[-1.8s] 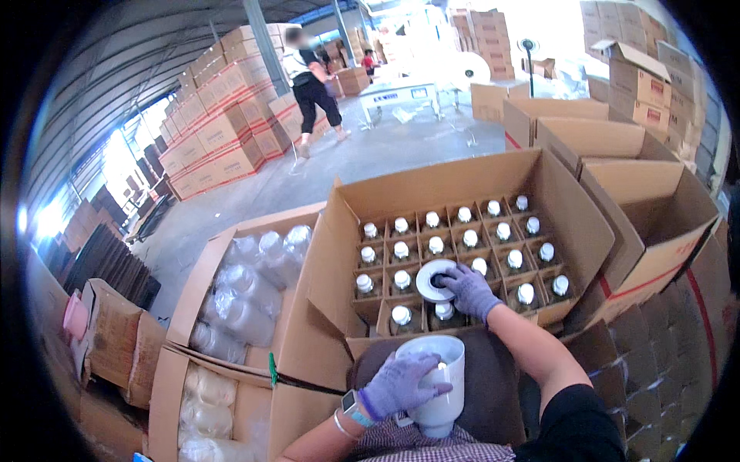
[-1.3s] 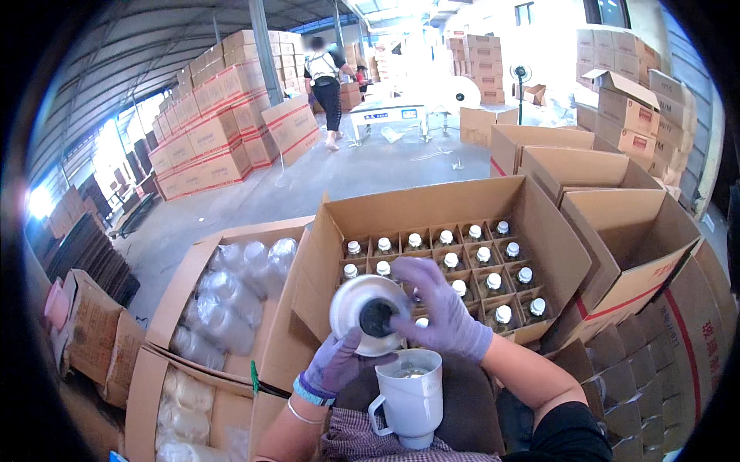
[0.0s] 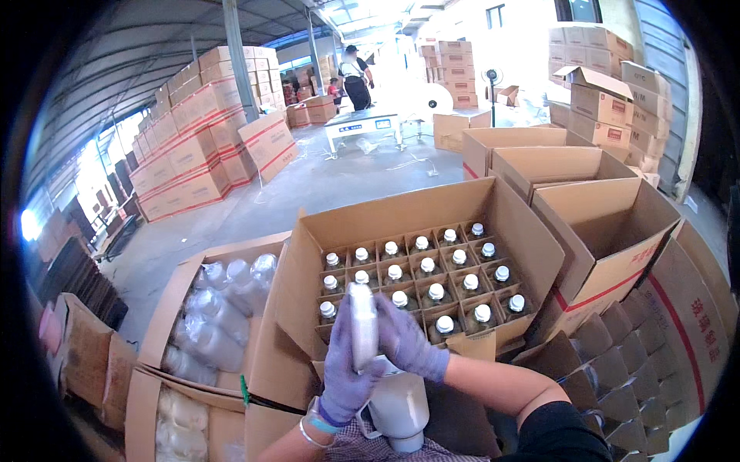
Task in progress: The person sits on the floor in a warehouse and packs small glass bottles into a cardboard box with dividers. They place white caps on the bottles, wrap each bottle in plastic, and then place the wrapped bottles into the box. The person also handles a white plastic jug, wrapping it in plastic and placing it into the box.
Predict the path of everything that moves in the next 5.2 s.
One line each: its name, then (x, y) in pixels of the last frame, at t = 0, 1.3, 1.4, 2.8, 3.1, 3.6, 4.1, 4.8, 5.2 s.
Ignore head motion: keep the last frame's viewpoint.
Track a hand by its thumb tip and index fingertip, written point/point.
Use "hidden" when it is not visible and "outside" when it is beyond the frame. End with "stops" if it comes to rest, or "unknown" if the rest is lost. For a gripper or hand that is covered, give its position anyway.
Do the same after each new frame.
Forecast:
white plastic thermos jug: (399, 410) (389, 399) (386, 398) (405, 414) (402, 424) (400, 447) (430, 422) (421, 445) (390, 457)
round white base with black center: (363, 327) (380, 360) (379, 361) (420, 377) hidden hidden hidden hidden hidden
left hand: (392, 363)/(357, 312) (387, 379)/(385, 365) (372, 373)/(373, 363) (404, 418)/(388, 393) (388, 425)/(392, 396) (387, 443)/(398, 407) (385, 459)/(401, 428) outside/(426, 439) outside/(428, 452)
right hand: (367, 333)/(363, 303) (401, 363)/(382, 365) (402, 376)/(384, 372) (434, 385)/(430, 359) (428, 421)/(399, 380) (423, 441)/(388, 401) outside/(365, 450) (431, 374)/(425, 362) (422, 398)/(401, 390)

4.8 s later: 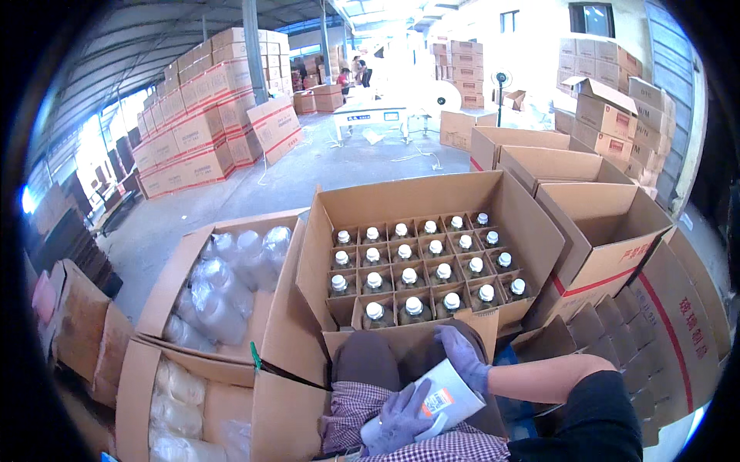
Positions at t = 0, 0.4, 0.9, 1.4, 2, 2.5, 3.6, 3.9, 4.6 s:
white plastic thermos jug: (434, 407) (431, 410) (405, 403) (380, 399) (387, 428) (419, 415) (403, 372) stops
round white base with black center: hidden hidden hidden (397, 369) (432, 413) (454, 397) hidden hidden hidden
green-handled pronged tool: (254, 356) (254, 356) (254, 356) (229, 330) (458, 372) (471, 370) (489, 320) (492, 311) (492, 311)
clear plastic bag: hidden hidden hidden hidden hidden hidden (155, 342) (197, 270) (358, 249)
left hand: (428, 432)/(432, 408) (433, 441)/(437, 418) (392, 439)/(399, 414) (353, 432)/(365, 409) (357, 411)/(386, 388) (397, 438)/(392, 422) (177, 311)/(166, 297) (164, 245)/(177, 240) (366, 298)/(333, 272)
right hand: (437, 343)/(430, 333) (434, 360)/(411, 355) (318, 338)/(320, 334) (234, 346)/(244, 341) (476, 405)/(464, 404) (463, 389)/(466, 393) (484, 299)/(486, 281) (465, 289)/(462, 260) (379, 257)/(395, 235)

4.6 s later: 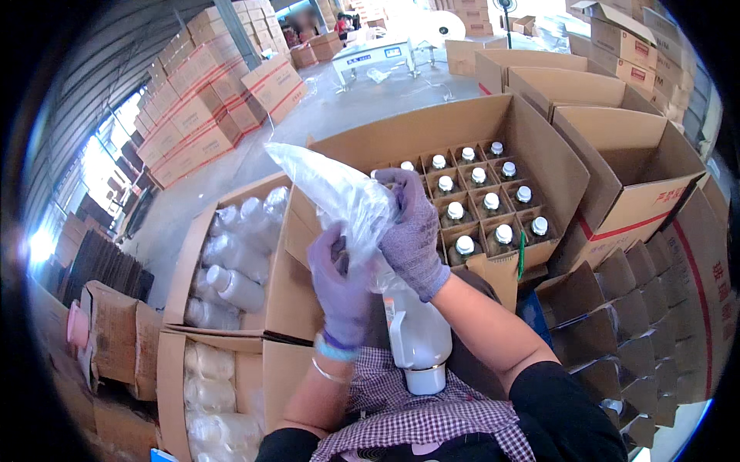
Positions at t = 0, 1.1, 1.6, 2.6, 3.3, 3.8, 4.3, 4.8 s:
white plastic thermos jug: (419, 335) (462, 304) (590, 324) (542, 301) (548, 303) stops
clear plastic bag: (345, 199) (435, 267) (596, 318) (540, 299) stops
white plastic thermos jug: (237, 289) (237, 289) (235, 295) (233, 303) (388, 355) (397, 346) (309, 302) (358, 312)
white cup-shaped cap: (216, 276) hidden hidden (205, 283) (387, 348) (487, 343) (429, 233) (461, 244)
left hand: (357, 256)/(320, 229) (444, 323)/(445, 328) (491, 368)/(507, 350) (227, 280)/(202, 277) (377, 395)/(365, 331) (348, 358)/(337, 331) (254, 316)/(273, 300) (288, 335)/(296, 310)
right hand: (367, 206)/(383, 178) (467, 371)/(501, 334) (591, 362)/(617, 351) (558, 285)/(572, 266) (403, 382)/(400, 295) (486, 337)/(474, 323) (434, 255)/(432, 219) (427, 297)/(415, 292)

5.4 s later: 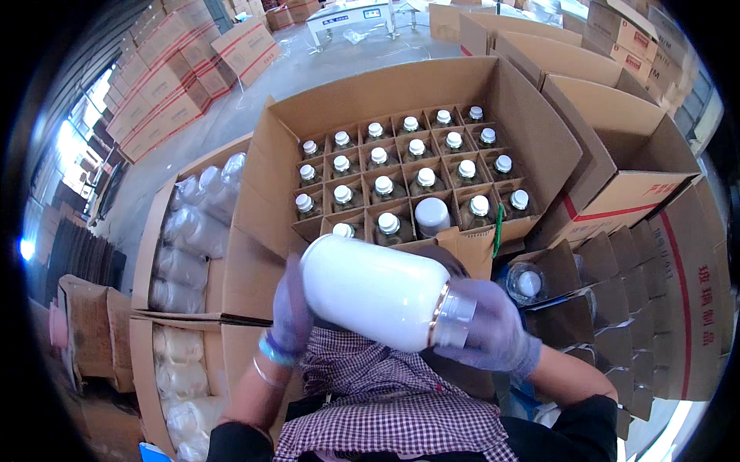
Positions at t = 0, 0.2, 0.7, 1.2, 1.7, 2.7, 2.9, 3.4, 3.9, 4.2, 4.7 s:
white plastic thermos jug: (379, 293) (435, 242) (494, 246) (450, 292) (382, 328) (295, 351) (287, 355) (298, 353) (305, 305) (278, 277) (343, 290)
white cup-shaped cap: (432, 216) (432, 216) (432, 216) (432, 216) (432, 216) (432, 216) (432, 216) (432, 216) (419, 216) (401, 203) (419, 314)
round white base with black center: (306, 277) (327, 188) (350, 154) stops
silvery glass bottle with white stopper: (343, 232) (343, 232) (347, 235) (297, 293) (317, 321) (356, 369) (353, 371) (331, 368) (349, 279) (326, 244) (345, 261)
left hand: (316, 275)/(313, 251) (321, 169)/(320, 176) (354, 244)/(340, 226) (308, 299)/(281, 218) (340, 390)/(332, 363) (269, 338)/(294, 302) (267, 351)/(296, 316) (277, 340)/(300, 310) (255, 325)/(268, 306) (232, 311)/(242, 288) (314, 365)/(305, 333)
right hand: (443, 344)/(441, 310) (488, 306)/(482, 291) (527, 288)/(546, 261) (565, 295)/(558, 257) (417, 286)/(412, 275) (345, 424)/(358, 331) (333, 427)/(355, 354) (321, 400)/(297, 353) (409, 223)/(407, 196) (407, 224)/(412, 179) (415, 296)/(410, 284)

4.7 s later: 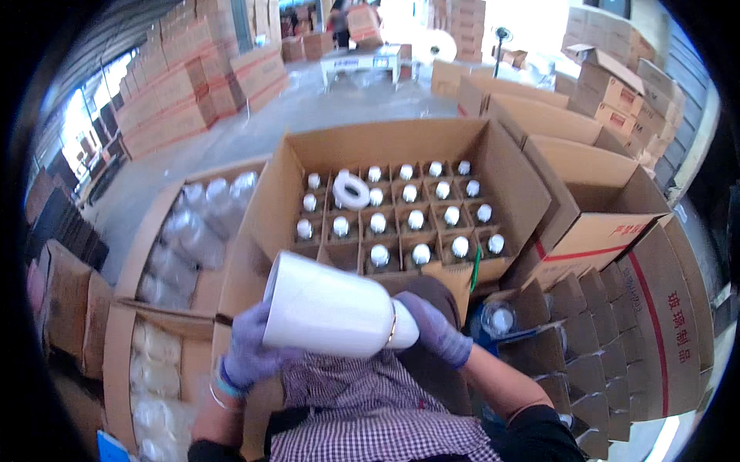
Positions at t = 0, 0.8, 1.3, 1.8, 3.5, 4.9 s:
white plastic thermos jug: (332, 308) (370, 329) stops
white cup-shaped cap: (404, 326) (380, 350) (363, 366) (363, 366) (363, 366) hidden
round white base with black center: (351, 192) (325, 186) (324, 221) (355, 220) (355, 265) (364, 287)
silvery glass bottle with white stopper: (337, 281) (363, 309) hidden hidden hidden hidden
left hand: (312, 358)/(304, 332) (306, 254)/(299, 239) (318, 242)/(328, 221) (372, 268)/(359, 216) (350, 281)/(353, 261) (335, 265)/(352, 260)
right hand: (397, 317)/(393, 306) (331, 183)/(330, 167) (335, 245)/(328, 201) (350, 238)/(351, 215) (403, 235)/(398, 211) (383, 280)/(377, 260)

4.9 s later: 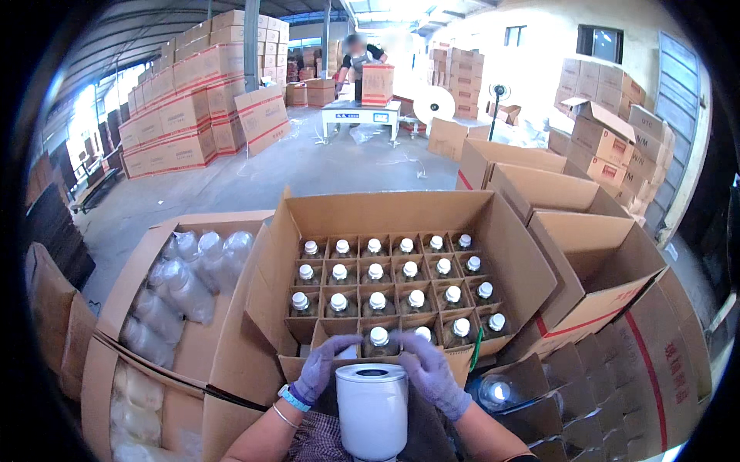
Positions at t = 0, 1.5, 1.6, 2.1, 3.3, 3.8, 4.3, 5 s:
green-handled pronged tool: (476, 349) (475, 357) (479, 338) (518, 413) (457, 435) (437, 401) (485, 322) (480, 343)
white plastic thermos jug: (372, 412) (356, 433) (366, 427) (381, 461) (393, 451) (405, 444) (377, 408) (373, 402)
round white base with black center: (371, 373) (350, 399) (363, 393) (392, 436) (410, 427) (423, 424) (375, 370) (368, 361)
clear plastic bag: hidden hidden hidden hidden hidden hidden (204, 278) (217, 257)
left hand: (340, 348)/(357, 341) (329, 444)/(327, 418) (339, 440)/(339, 414) (355, 435)/(371, 417) outside/(356, 420) outside/(365, 422) (363, 437)/(356, 398) (234, 235)/(224, 239)
right hand: (393, 370)/(387, 350) (471, 328)/(487, 326) (471, 338)/(478, 341) (491, 413)/(480, 399) (447, 426)/(440, 417) (433, 423)/(439, 405) (481, 326)/(490, 323) (493, 322)/(502, 300)

